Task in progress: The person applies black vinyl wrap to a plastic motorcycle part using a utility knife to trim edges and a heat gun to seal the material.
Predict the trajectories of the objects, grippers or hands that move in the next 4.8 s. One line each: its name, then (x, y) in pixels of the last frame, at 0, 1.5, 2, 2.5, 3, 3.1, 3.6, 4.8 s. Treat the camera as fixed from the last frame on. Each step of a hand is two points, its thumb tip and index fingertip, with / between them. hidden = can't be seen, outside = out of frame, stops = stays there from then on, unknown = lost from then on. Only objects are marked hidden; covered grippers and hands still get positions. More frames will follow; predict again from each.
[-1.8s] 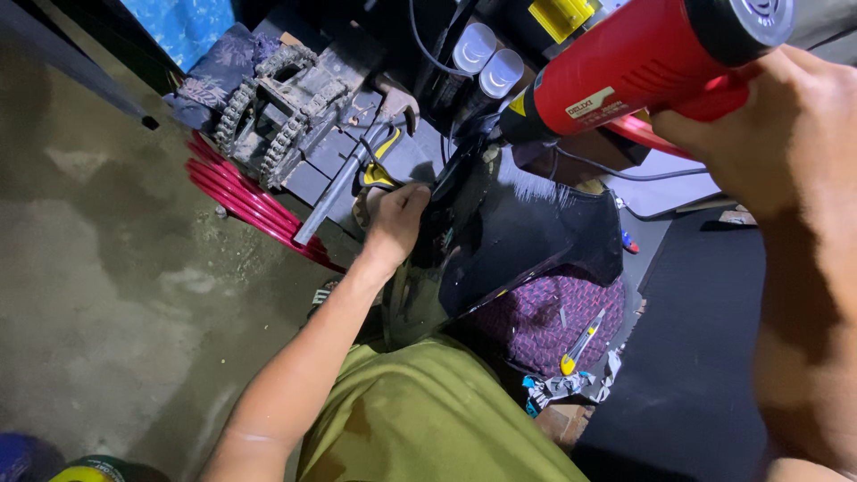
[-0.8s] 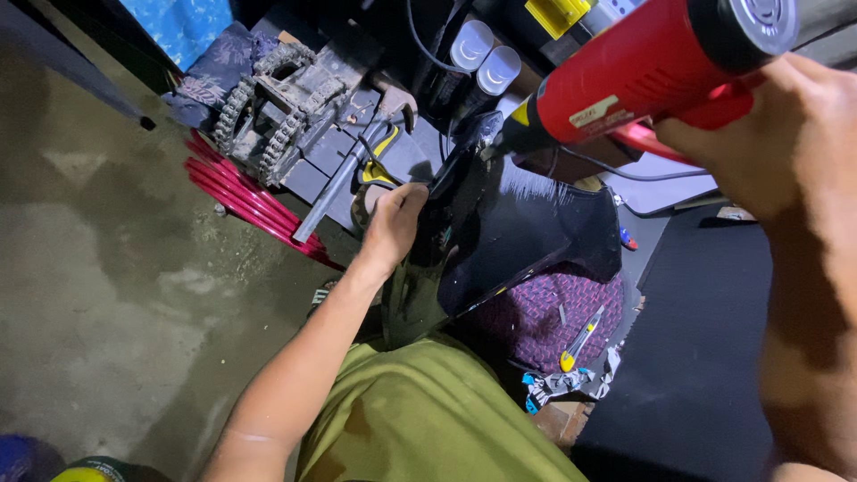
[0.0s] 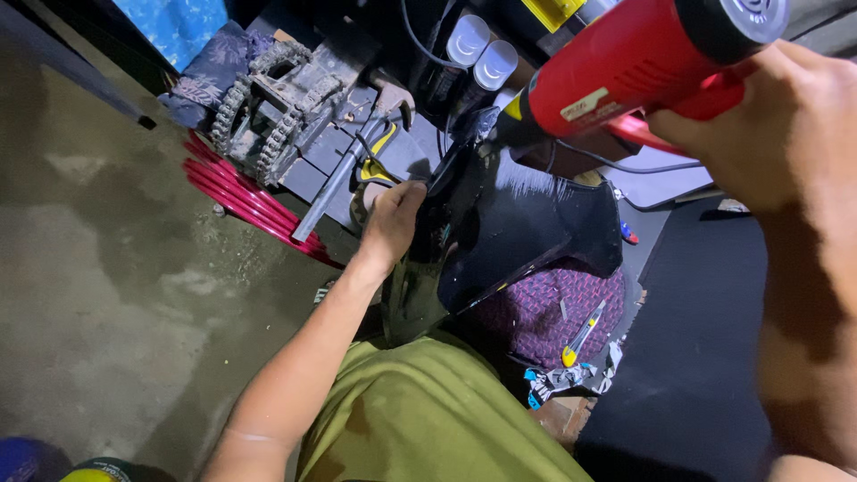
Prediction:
red heat gun: (627, 64) (634, 74) (643, 101) (645, 110) (647, 125) (647, 128) (664, 117) (650, 80)
right hand: (669, 123)/(698, 60) (677, 127)/(699, 68) (678, 152)/(707, 95) (671, 166)/(706, 105) (647, 185)/(689, 125) (644, 195)/(691, 131) (670, 180)/(704, 121) (689, 124)/(729, 70)

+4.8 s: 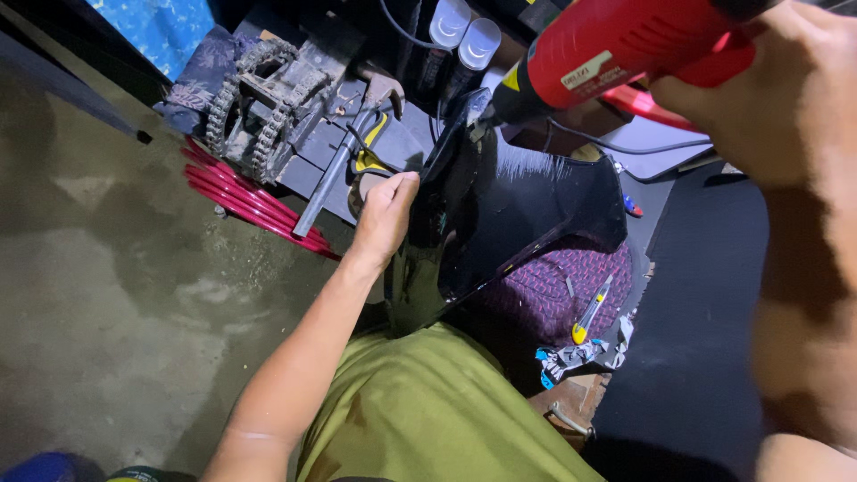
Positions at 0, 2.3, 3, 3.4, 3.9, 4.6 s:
glossy black motorcycle panel: (490, 214) (501, 233) (513, 233) (547, 239) (557, 228) (555, 221)
small steel blade: (570, 285) (570, 285) (570, 285) (631, 300) (588, 192) (586, 180)
left hand: (414, 176)/(418, 195) (432, 196)/(441, 199) (457, 194)/(468, 206) (497, 214)/(507, 225) (521, 222)/(525, 229) (523, 216)/(525, 226)
right hand: (665, 81)/(696, 20) (733, 249)/(729, 248) (576, 310)/(585, 307) (633, 306)/(627, 306) (606, 192)/(610, 187) (610, 195)/(612, 192)

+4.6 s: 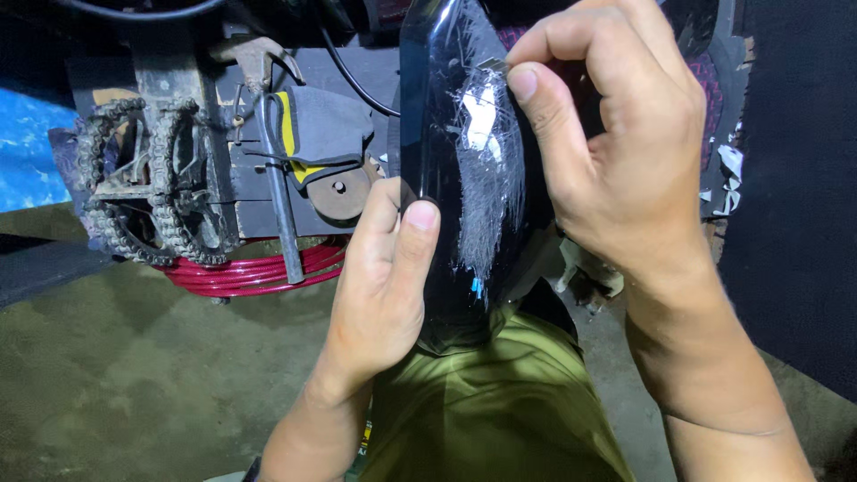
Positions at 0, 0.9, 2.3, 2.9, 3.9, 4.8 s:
glossy black motorcycle panel: (482, 167) (483, 166) (486, 164) (477, 166) (492, 167) (497, 182)
small steel blade: (493, 66) (487, 79) (497, 65) (482, 95) (517, 85) (505, 72)
left hand: (423, 208)/(449, 195) (434, 194)/(459, 173) (436, 192)/(458, 192) (431, 193)/(460, 177) (431, 195)/(454, 181) (425, 205)/(454, 175)
right hand: (539, 79)/(538, 76) (526, 78)/(519, 73) (534, 56)/(528, 64) (527, 95)/(498, 75) (550, 99)/(536, 85) (532, 72)/(525, 54)

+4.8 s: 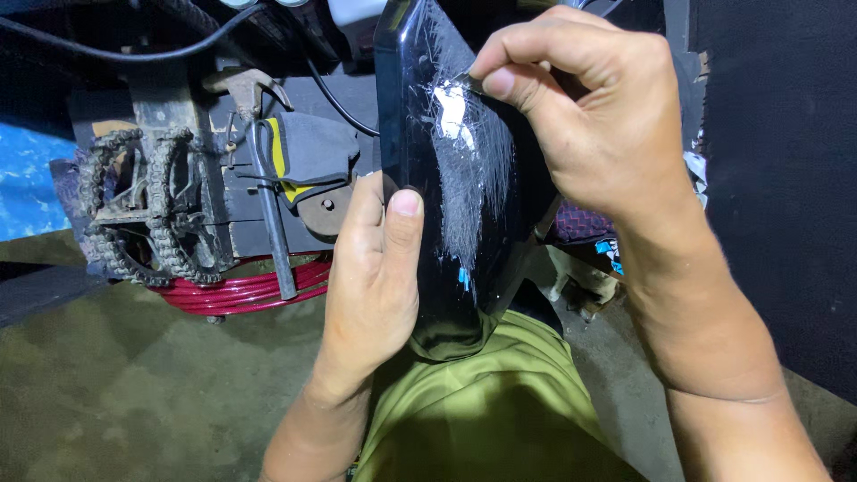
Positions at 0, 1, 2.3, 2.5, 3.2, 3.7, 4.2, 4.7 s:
glossy black motorcycle panel: (469, 174) (492, 174) (494, 183) (490, 186) (534, 156) (516, 160) (507, 160) (474, 149)
small steel blade: (467, 79) (614, 171) (539, 88) (563, 140) (445, 202) (400, 169) (389, 170) (375, 148)
narrow steel blade: hidden hidden hidden hidden hidden hidden (673, 94) (466, 47)
left hand: (405, 196)/(431, 172) (412, 197)/(434, 183) (434, 207)/(452, 177) (425, 205)/(434, 168) (442, 203)/(430, 195) (399, 170)/(377, 173) (375, 174)/(372, 167) (362, 151)/(362, 155)
right hand: (490, 77)/(481, 62) (641, 153)/(634, 151) (556, 104)/(554, 96) (569, 158)/(561, 148) (586, 176)/(557, 161) (621, 158)/(619, 162) (670, 113)/(670, 117) (555, 21)/(503, 48)

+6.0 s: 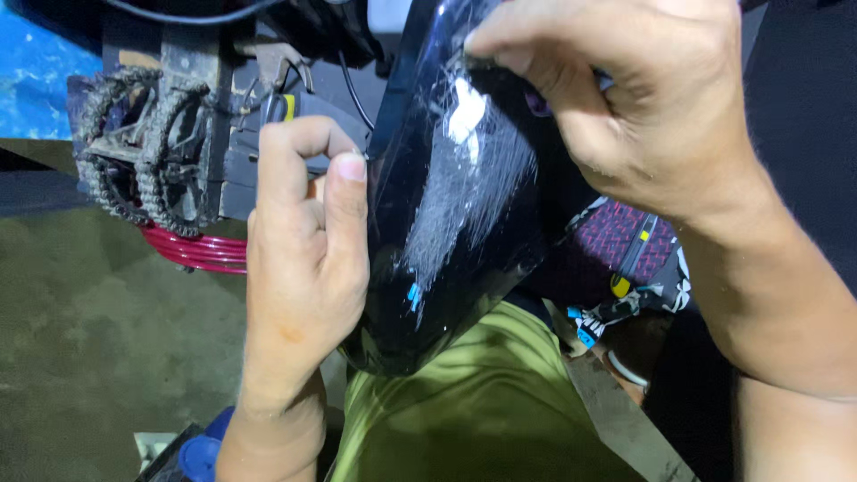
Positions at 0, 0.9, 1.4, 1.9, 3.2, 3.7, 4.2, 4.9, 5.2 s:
glossy black motorcycle panel: (469, 187) (480, 188) (472, 186) (503, 187) (477, 178) (496, 177) (500, 178) (480, 181) (480, 176)
small steel blade: (364, 157) (367, 159) (355, 158) (382, 167) (402, 165) (390, 157) (393, 159) (403, 159) (409, 157)
narrow steel blade: (469, 60) (506, 58) (529, 57) (594, 262) (571, 255) stops
left hand: (353, 156)/(347, 154) (356, 158)/(347, 159) (339, 164)/(333, 162) (368, 173)/(357, 163) (388, 177)/(377, 147) (379, 166)/(367, 144) (378, 166)/(368, 145) (391, 169)/(381, 137) (395, 168)/(384, 137)
right hand: (529, 47)/(495, 51) (552, 50)/(489, 58) (639, 50)/(574, 44) (608, 249)/(607, 243) (540, 108)/(555, 90) (618, 94)/(665, 72) (617, 110)/(659, 150) (538, 146)/(629, 8) (575, 110)/outside

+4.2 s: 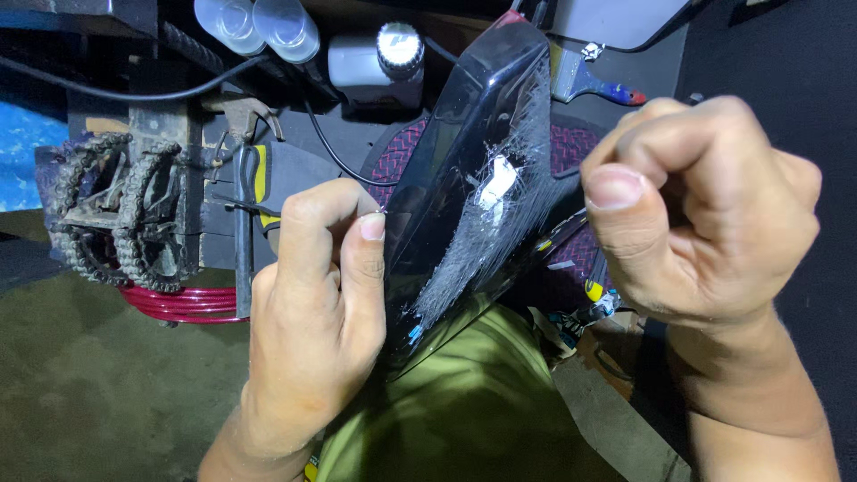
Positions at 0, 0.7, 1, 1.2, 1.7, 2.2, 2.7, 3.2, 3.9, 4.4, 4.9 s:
glossy black motorcycle panel: (485, 217) (468, 222) (467, 218) (475, 209) (459, 217) (459, 206) (455, 219) (459, 226) (456, 223) (460, 225) (466, 222)
white sticker scrap: (499, 177) (499, 177) (499, 177) (499, 177) (499, 177) (499, 177) (484, 170) (496, 190) (486, 184) (516, 171) (683, 135)
left hand: (370, 218)/(358, 200) (384, 220)/(371, 193) (386, 219)/(374, 192) (375, 207)/(364, 185) (387, 214)/(374, 186) (368, 197)/(359, 180) (363, 197)/(352, 178) (359, 197)/(351, 180) (360, 187)/(352, 170) (356, 185)/(348, 168) (334, 174)/(327, 166)
right hand: (584, 155)/(623, 183) (518, 188)/(591, 94) (546, 155)/(550, 81) (566, 151)/(578, 64) (545, 152)/(528, 103) (540, 169)/(629, 38) (500, 131)/(495, 126) (525, 182)/(529, 172) (487, 151)/(496, 160) (525, 163)/(542, 160) (722, 160)/(704, 137)

